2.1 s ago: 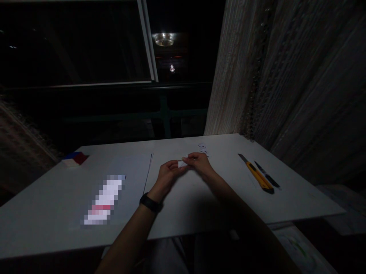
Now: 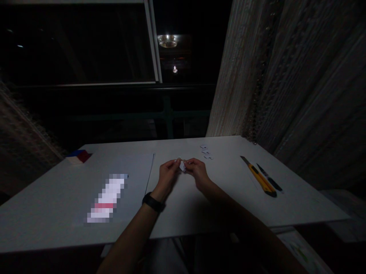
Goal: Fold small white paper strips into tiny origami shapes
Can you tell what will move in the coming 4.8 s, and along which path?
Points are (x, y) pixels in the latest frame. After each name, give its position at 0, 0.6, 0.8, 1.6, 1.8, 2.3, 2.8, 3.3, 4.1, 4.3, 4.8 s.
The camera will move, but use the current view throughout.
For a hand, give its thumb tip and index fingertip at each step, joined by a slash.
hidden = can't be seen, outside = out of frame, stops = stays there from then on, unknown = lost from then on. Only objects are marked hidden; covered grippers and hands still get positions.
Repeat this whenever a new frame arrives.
left hand: (181, 161)/(182, 164) (184, 164)/(177, 157) (180, 162)/(175, 156) (179, 161)/(177, 161) (179, 161)/(178, 160) (180, 161)/(179, 161) stops

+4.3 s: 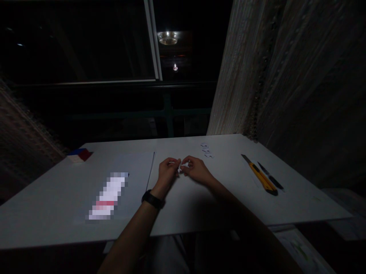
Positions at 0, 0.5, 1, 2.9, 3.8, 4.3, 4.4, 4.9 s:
small folded white origami paper: (181, 167) (181, 167) (181, 168) (180, 158) (182, 166) (181, 167) (180, 166) (181, 171)
left hand: (182, 160)/(178, 163) (181, 161)/(178, 163) (182, 160)/(178, 163) (183, 162)/(175, 154) (181, 161)/(178, 159) (179, 160)/(178, 160) (178, 159)/(177, 159) (182, 161)/(181, 160)
right hand: (181, 168)/(182, 165) (181, 168)/(182, 165) (181, 167)/(181, 165) (184, 162)/(185, 155) (184, 167)/(185, 170) (184, 168)/(184, 168) (183, 166)/(182, 161) (184, 169)/(186, 167)

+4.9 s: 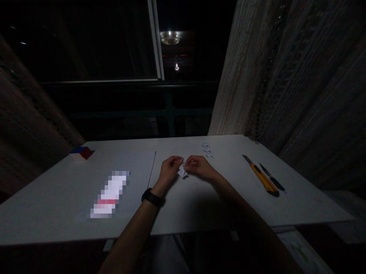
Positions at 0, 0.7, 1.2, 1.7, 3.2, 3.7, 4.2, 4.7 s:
small folded white origami paper: (182, 170) (183, 168) (183, 168) (182, 166) (180, 163) (182, 166) (180, 160) (186, 163)
left hand: (184, 161)/(183, 160) (182, 159)/(183, 159) (183, 161)/(181, 158) (182, 160)/(179, 155) (180, 159)/(176, 152) (183, 161)/(180, 159) (179, 158)/(176, 158) (185, 161)/(181, 159)
right hand: (185, 169)/(187, 167) (184, 163)/(184, 161) (185, 163)/(184, 161) (185, 160)/(186, 161) (183, 161)/(183, 161) (184, 163)/(183, 165) (183, 163)/(186, 156) (189, 161)/(190, 164)

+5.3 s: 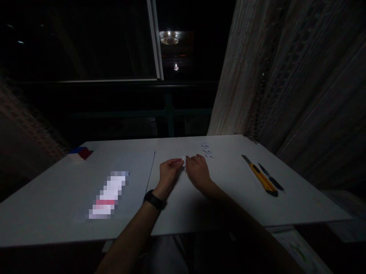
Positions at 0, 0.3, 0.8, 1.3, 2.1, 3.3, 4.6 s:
right hand: (187, 164)/(185, 158) (187, 158)/(183, 161) (186, 158)/(183, 161) (187, 157)/(183, 164) (186, 157)/(183, 164) (185, 160)/(183, 162) (187, 161)/(185, 168)

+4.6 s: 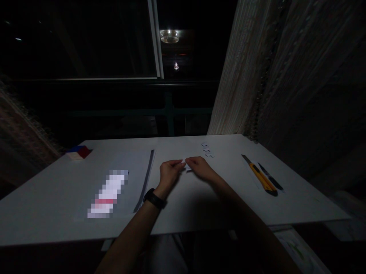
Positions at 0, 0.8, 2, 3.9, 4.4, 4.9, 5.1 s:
right hand: (186, 161)/(185, 167) (187, 162)/(186, 168) (188, 159)/(186, 167) (122, 188)/(106, 176) (178, 152)/(170, 147) (191, 162)/(190, 163) (190, 162)/(191, 163)

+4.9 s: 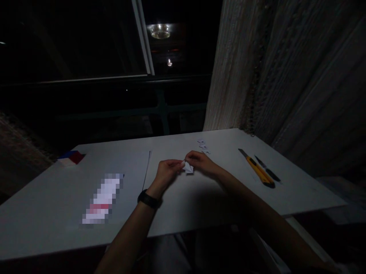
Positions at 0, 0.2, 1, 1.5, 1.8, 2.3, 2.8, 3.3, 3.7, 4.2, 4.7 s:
left hand: (186, 164)/(184, 162) (186, 164)/(184, 163) (185, 164)/(183, 162) (186, 166)/(183, 163) (187, 167)/(182, 164) (184, 164)/(182, 161) (184, 163)/(181, 160) (186, 164)/(181, 161) (187, 165)/(182, 162) (191, 171)/(188, 169) (190, 173)/(187, 169)
right hand: (187, 160)/(187, 161) (186, 160)/(187, 161) (186, 159)/(187, 164) (186, 160)/(188, 164) (186, 163)/(186, 164) (187, 163)/(185, 158) (189, 162)/(182, 158) (186, 160)/(185, 158) (187, 162)/(184, 160) (190, 168)/(191, 169) (192, 171)/(191, 171)

